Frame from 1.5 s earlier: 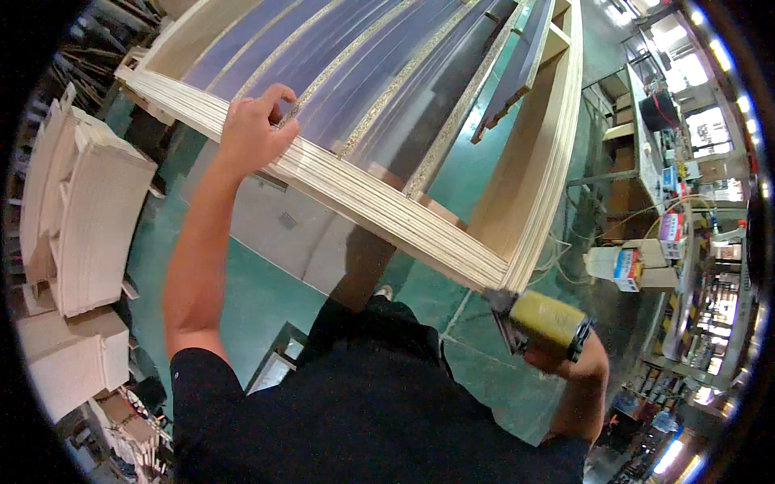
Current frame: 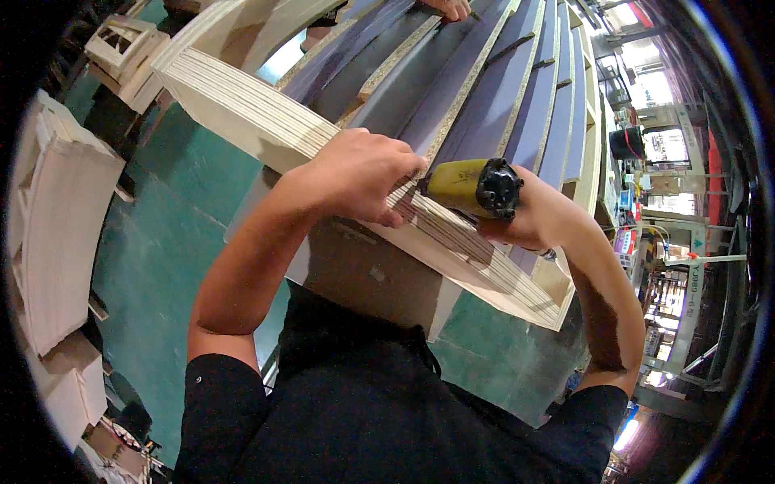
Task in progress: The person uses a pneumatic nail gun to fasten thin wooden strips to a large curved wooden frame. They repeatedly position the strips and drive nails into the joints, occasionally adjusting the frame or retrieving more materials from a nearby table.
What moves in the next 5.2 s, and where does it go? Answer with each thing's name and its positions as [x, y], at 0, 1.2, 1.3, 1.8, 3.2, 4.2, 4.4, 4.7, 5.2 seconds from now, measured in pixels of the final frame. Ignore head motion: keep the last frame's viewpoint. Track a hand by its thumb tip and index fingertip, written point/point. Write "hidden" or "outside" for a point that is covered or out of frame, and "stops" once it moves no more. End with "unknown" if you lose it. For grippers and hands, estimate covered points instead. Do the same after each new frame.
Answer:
yellow pneumatic nail gun: [470, 189] [473, 188] [474, 189] [534, 354] [438, 126] [410, 134] [408, 123] [387, 58] [328, 64]
left hand: [388, 218]/[419, 165] [391, 220]/[419, 166] [391, 220]/[419, 166] outside [311, 160]/[345, 102] [311, 168]/[346, 118] [307, 165]/[343, 110] [248, 128]/[277, 62] [255, 140]/[293, 83]
right hand: [481, 238]/[463, 189] [479, 231]/[462, 191] [478, 231]/[461, 190] [508, 384]/[512, 337] [444, 184]/[418, 132] [412, 174]/[396, 144] [416, 162]/[398, 127] [391, 108]/[369, 76] [330, 105]/[323, 86]

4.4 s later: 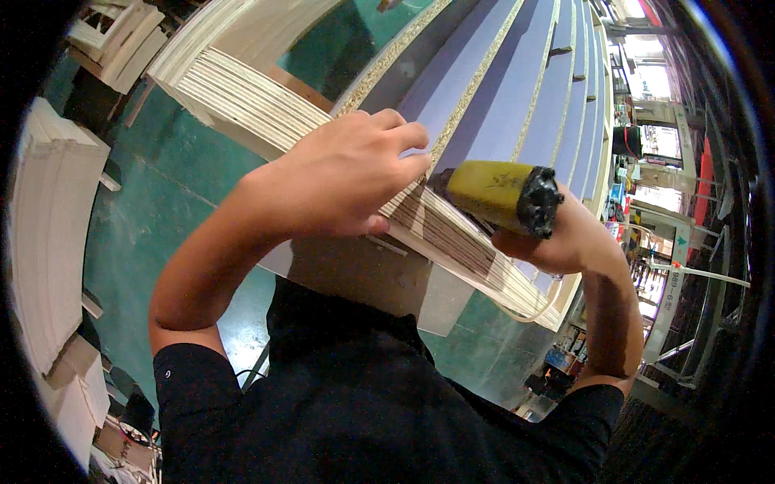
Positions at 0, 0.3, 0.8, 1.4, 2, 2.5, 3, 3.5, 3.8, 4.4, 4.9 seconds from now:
yellow pneumatic nail gun: [496, 196] [499, 133] [424, 113] [428, 123] [561, 245] [518, 265] [523, 255] [523, 257] [524, 257] [524, 257] [537, 293]
left hand: [377, 214]/[425, 162] [303, 165]/[351, 90] [308, 175]/[357, 108] [305, 174]/[359, 107] [342, 172]/[365, 109] [446, 263]/[486, 214] [438, 264]/[477, 215] [439, 266]/[475, 213] [439, 267]/[475, 214] [437, 266]/[473, 214] [441, 265]/[481, 212]
right hand: [501, 242]/[484, 196] [498, 198]/[472, 144] [434, 179]/[409, 134] [431, 179]/[404, 129] [548, 286]/[550, 237] [516, 308]/[516, 249] [521, 293]/[516, 249] [525, 293]/[519, 252] [524, 294]/[520, 254] [525, 292]/[519, 254] [533, 330]/[534, 287]

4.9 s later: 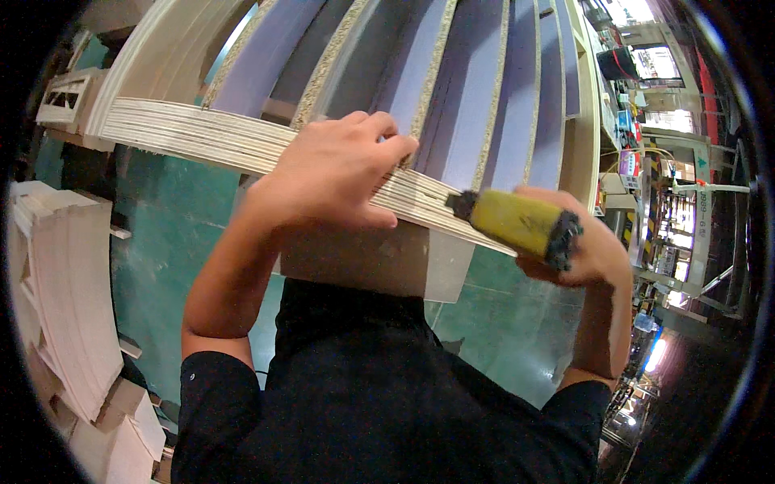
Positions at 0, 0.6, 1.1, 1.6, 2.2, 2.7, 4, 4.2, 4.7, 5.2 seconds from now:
yellow pneumatic nail gun: [518, 225] [511, 321] [497, 333] [544, 284] [558, 202] [562, 177] [583, 63] [593, 60] [591, 49] [586, 22]
left hand: [384, 215]/[412, 143] [342, 164]/[344, 143] [236, 124]/[223, 120] [193, 145]/[176, 156] [628, 164]/[626, 166] [588, 133]/[588, 127] [585, 66]/[584, 54] [596, 62]/[595, 51] [596, 55]/[592, 40] [586, 48]/[582, 42]
right hand: [524, 275]/[512, 218] [499, 331]/[501, 318] [494, 325]/[494, 327] [539, 278]/[539, 281] [554, 204]/[553, 206] [557, 180]/[556, 182] [586, 70]/[574, 63] [596, 67]/[584, 58] [592, 59]/[581, 50] [595, 32]/[583, 27]

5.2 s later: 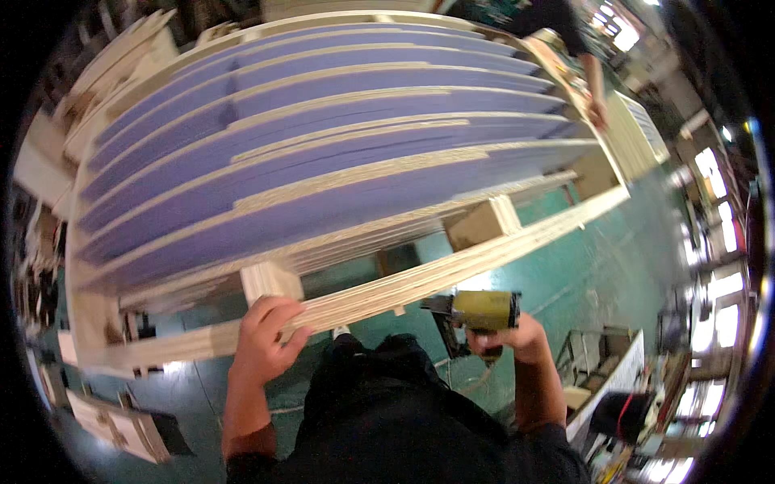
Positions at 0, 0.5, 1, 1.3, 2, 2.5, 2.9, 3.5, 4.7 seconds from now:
yellow pneumatic nail gun: [480, 313] [459, 244] [450, 232] [463, 231] [454, 230] [460, 231] stops
left hand: [312, 330]/[302, 311] [285, 312]/[276, 303] [287, 306]/[280, 299] [300, 301]/[291, 296] [288, 303]/[282, 299] stops
right hand: [477, 343]/[461, 321] [467, 260]/[443, 265] [462, 234]/[438, 239] [478, 232]/[457, 228] [466, 240]/[442, 234] stops

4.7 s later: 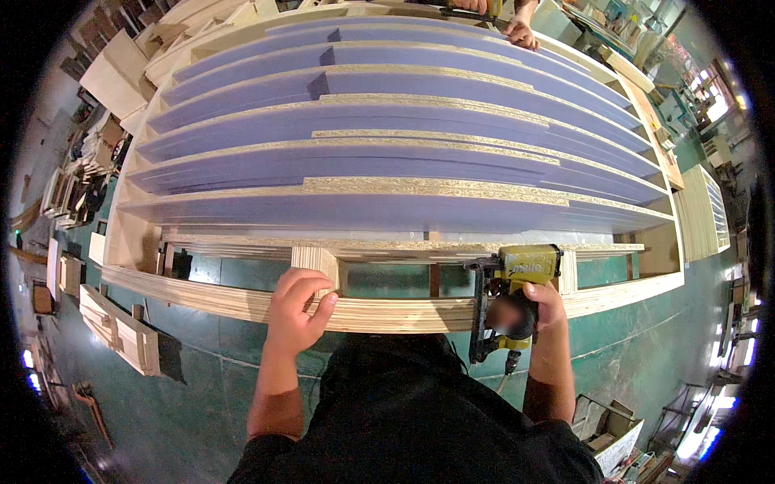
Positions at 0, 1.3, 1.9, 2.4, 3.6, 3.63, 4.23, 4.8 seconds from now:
yellow pneumatic nail gun: [521, 273] [521, 274] [520, 275] [537, 316] [517, 213] [526, 212] [497, 166] [399, 155]
left hand: [333, 295]/[328, 286] [333, 295]/[326, 287] [330, 298]/[325, 290] [448, 375]/[458, 324] [347, 293]/[350, 276] [334, 284]/[335, 268] [309, 205]/[313, 180] [305, 204]/[306, 184]
right hand: [527, 286]/[502, 266] [526, 284]/[500, 270] [529, 285]/[501, 275] [521, 331]/[514, 302] [522, 263]/[507, 253] [536, 259]/[519, 249] [511, 208]/[501, 157] [422, 189]/[421, 178]

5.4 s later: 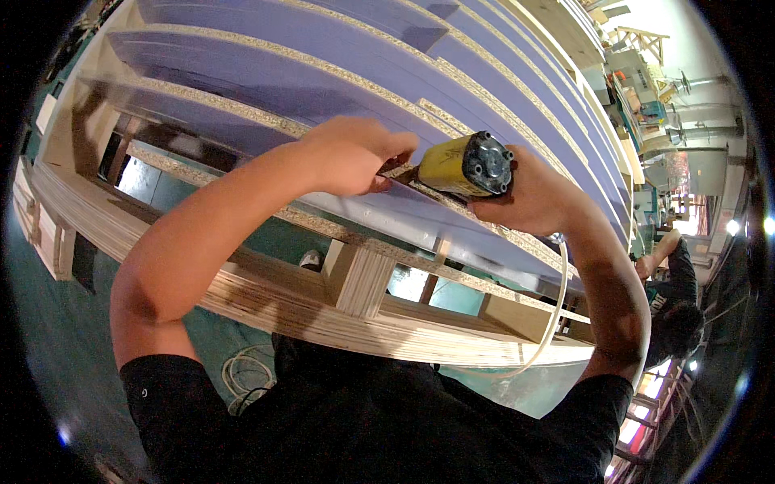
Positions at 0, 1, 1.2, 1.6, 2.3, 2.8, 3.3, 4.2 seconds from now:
yellow pneumatic nail gun: [460, 166] [550, 240] [576, 264] [579, 264] [580, 266] [606, 234] [507, 122] [473, 97]
left hand: [383, 187]/[397, 158] [377, 183]/[384, 153] [422, 189]/[428, 157] [518, 256]/[523, 238] [518, 254]/[521, 238] [524, 246]/[524, 224] [401, 123]/[410, 93] [417, 126]/[419, 98]
right hand: [474, 211]/[467, 178] [556, 273]/[553, 248] [581, 287]/[577, 270] [582, 289]/[583, 270] [585, 289]/[584, 266] [603, 262]/[600, 239] [520, 163]/[513, 126] [489, 139]/[477, 114]

